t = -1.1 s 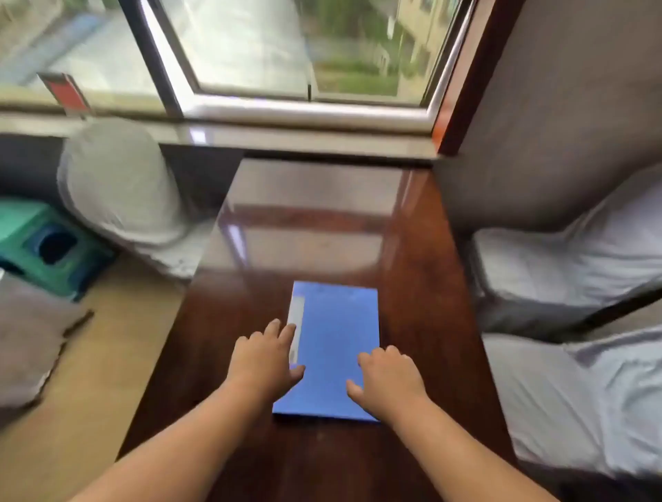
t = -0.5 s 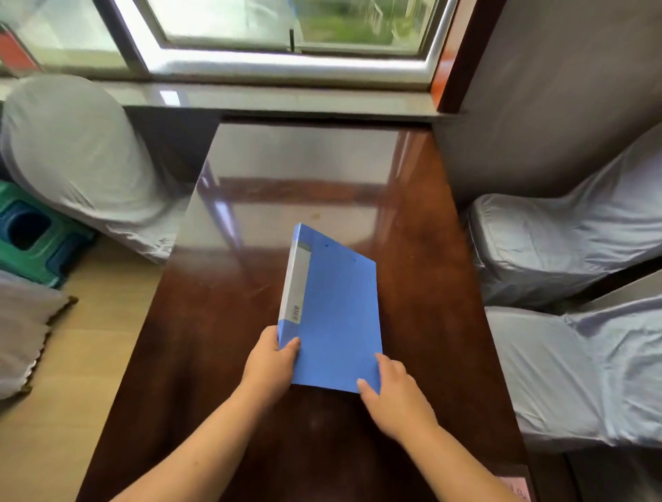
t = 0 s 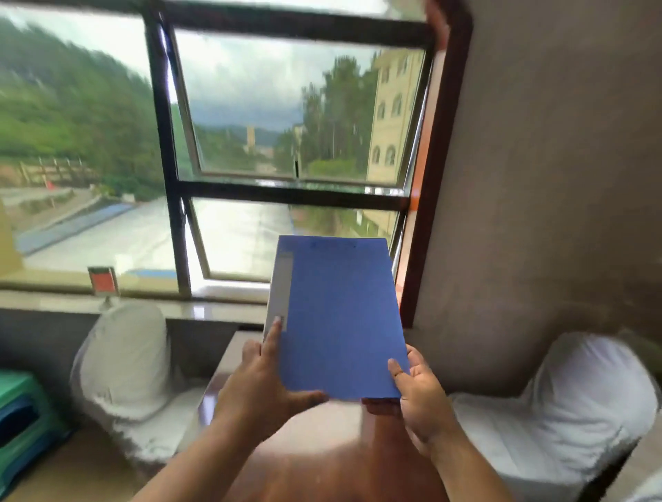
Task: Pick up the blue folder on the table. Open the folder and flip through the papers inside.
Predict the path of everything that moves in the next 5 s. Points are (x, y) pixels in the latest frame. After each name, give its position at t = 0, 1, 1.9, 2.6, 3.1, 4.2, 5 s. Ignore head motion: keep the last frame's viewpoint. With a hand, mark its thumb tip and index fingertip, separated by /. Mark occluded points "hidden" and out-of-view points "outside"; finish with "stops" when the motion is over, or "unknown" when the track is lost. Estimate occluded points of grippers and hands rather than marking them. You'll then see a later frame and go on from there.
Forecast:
blue folder: (335, 316) (286, 218) (272, 232) (299, 226) (296, 221) (292, 214) (301, 219)
drink menu papers: hidden (380, 234) (361, 236) (334, 227) (324, 218) (325, 206) (329, 217)
left hand: (331, 398)/(276, 313) (234, 279)/(256, 302) (373, 323)/(338, 271) (221, 267)/(240, 282) (237, 294)/(247, 305) (240, 241)/(262, 267) (227, 272)/(240, 294)
right hand: (389, 362)/(384, 349) (437, 295)/(425, 276) (415, 303)/(405, 285) (456, 295)/(437, 279) (458, 287)/(439, 272) (457, 285)/(437, 268) (459, 283)/(444, 268)

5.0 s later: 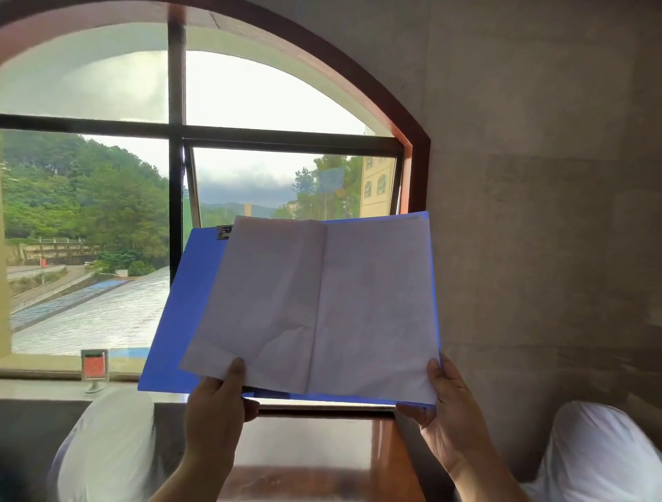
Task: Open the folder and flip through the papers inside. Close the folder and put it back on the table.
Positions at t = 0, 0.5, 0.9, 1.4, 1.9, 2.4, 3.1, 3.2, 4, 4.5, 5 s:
blue folder: (297, 311) (271, 304) (265, 296) (296, 290) (285, 291) (354, 294) (328, 295) (331, 296) outside outside outside
drink menu papers: (319, 308) (300, 306) (293, 291) (316, 288) (318, 291) hidden hidden hidden hidden hidden hidden
left hand: (235, 359)/(244, 378) (370, 390)/(346, 347) (332, 346)/(327, 353) (261, 347)/(260, 376) (246, 362)/(251, 373) (326, 411)/(272, 321) (276, 352)/(268, 339) (278, 352)/(271, 338) outside outside outside
right hand: (427, 361)/(414, 348) (407, 360)/(391, 345) (410, 356)/(392, 342) (431, 349)/(415, 335) (432, 353)/(415, 339) (399, 366)/(390, 353) (412, 347)/(399, 332) (413, 350)/(401, 333) outside outside outside

